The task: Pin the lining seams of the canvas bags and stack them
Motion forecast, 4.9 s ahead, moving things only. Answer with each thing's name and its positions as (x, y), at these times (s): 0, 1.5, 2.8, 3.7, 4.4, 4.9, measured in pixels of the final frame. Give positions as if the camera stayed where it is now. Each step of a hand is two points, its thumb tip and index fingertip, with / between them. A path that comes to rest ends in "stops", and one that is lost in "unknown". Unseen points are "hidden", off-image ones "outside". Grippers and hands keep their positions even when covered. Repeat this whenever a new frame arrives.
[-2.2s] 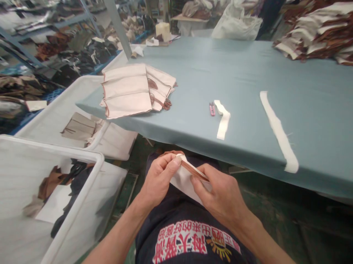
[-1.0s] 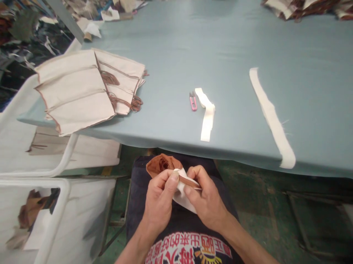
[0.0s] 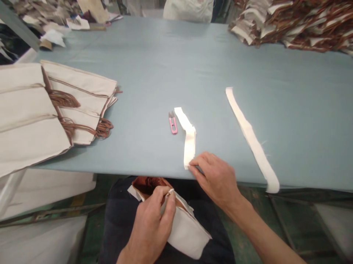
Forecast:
cream canvas bag with brown lining: (175, 219) (183, 224) (176, 211) (180, 206) outside outside
short white tape piece: (189, 138) (185, 144) (195, 109) (228, 41) (158, 261) outside
curled cream tape strip: (189, 136) (184, 141) (183, 143) (184, 139) (186, 144) (186, 144)
left hand: (172, 196)/(173, 197) (179, 173)/(185, 174) (173, 182)/(180, 174) (173, 181)/(177, 171) outside/(200, 227) outside
right hand: (191, 165)/(192, 166) (191, 165)/(188, 172) (200, 84)/(200, 87) (234, 21)/(236, 25) unknown

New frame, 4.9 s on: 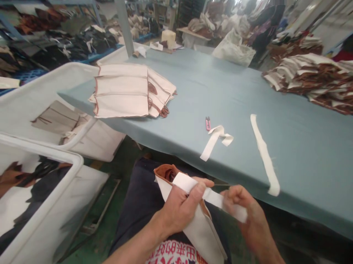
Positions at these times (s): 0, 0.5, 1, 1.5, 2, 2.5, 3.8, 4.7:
cream canvas bag with brown lining: (193, 216) (198, 220) (185, 215) (190, 214) (187, 221) (181, 216) (186, 219) (200, 225)
short white tape piece: (208, 195) (199, 184) (196, 200) (208, 221) (198, 208) (194, 204) (191, 212) (207, 215)
left hand: (203, 185)/(213, 185) (205, 191)/(210, 199) (183, 194)/(173, 209) (195, 200)/(183, 216) (191, 199)/(184, 212) (185, 195)/(178, 208) (184, 208)/(188, 215) (191, 207)/(202, 216)
right hand: (237, 195)/(232, 201) (208, 179)/(204, 186) (201, 194)/(201, 206) (205, 217)/(209, 231) (196, 204)/(201, 218) (190, 201)/(195, 213) (187, 203)/(196, 215) (203, 201)/(198, 185)

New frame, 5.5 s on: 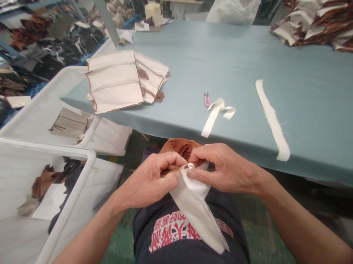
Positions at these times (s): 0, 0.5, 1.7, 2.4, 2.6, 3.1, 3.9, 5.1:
cream canvas bag with brown lining: (190, 192) (191, 193) (190, 196) (191, 200) (192, 194) (185, 176) (169, 179) (179, 191)
short white tape piece: (195, 183) (193, 186) (196, 196) (195, 193) (196, 188) (191, 174) (177, 183) (184, 185)
left hand: (180, 177)/(188, 179) (177, 174)/(188, 172) (184, 175)/(179, 187) (192, 176)/(172, 187) (191, 174)/(169, 183) (179, 161)/(168, 178) (172, 167)/(158, 184) (180, 172)/(160, 192)
right hand: (190, 171)/(197, 173) (187, 173)/(200, 176) (201, 179)/(198, 186) (193, 173)/(196, 180) (198, 161)/(196, 163) (194, 176)/(210, 191) (227, 186)/(223, 189) (186, 182)/(196, 177)

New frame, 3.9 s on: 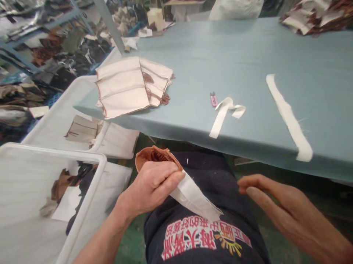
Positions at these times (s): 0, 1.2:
cream canvas bag with brown lining: (179, 183) (191, 197)
short white tape piece: (189, 188) (196, 190)
left hand: (182, 171)/(168, 189) (191, 176)/(172, 197)
right hand: (242, 190)/(237, 194) (198, 187)/(208, 181)

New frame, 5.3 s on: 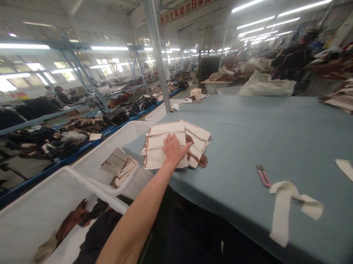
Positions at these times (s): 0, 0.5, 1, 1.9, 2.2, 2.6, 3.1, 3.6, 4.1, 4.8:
cream canvas bag with brown lining: (165, 145) (174, 178) outside outside outside outside outside outside outside outside

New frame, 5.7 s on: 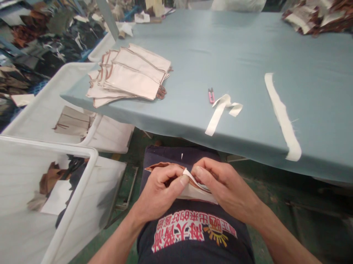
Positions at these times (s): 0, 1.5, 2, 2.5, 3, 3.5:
cream canvas bag with brown lining: (189, 185) (190, 188) (193, 182) (203, 166) (202, 152) (204, 142)
curled cream tape strip: (221, 109) (221, 109) (221, 109) (221, 109) (221, 105) (216, 103)
left hand: (188, 176)/(190, 192) (191, 179)/(186, 193) (188, 178)/(191, 178) (213, 153)/(208, 168) (212, 127)/(207, 124) (201, 113)/(198, 120)
right hand: (194, 171)/(198, 185) (194, 185)/(197, 194) (198, 181)/(207, 190) (209, 168)/(217, 178) (242, 108)/(247, 103) (234, 97)/(231, 103)

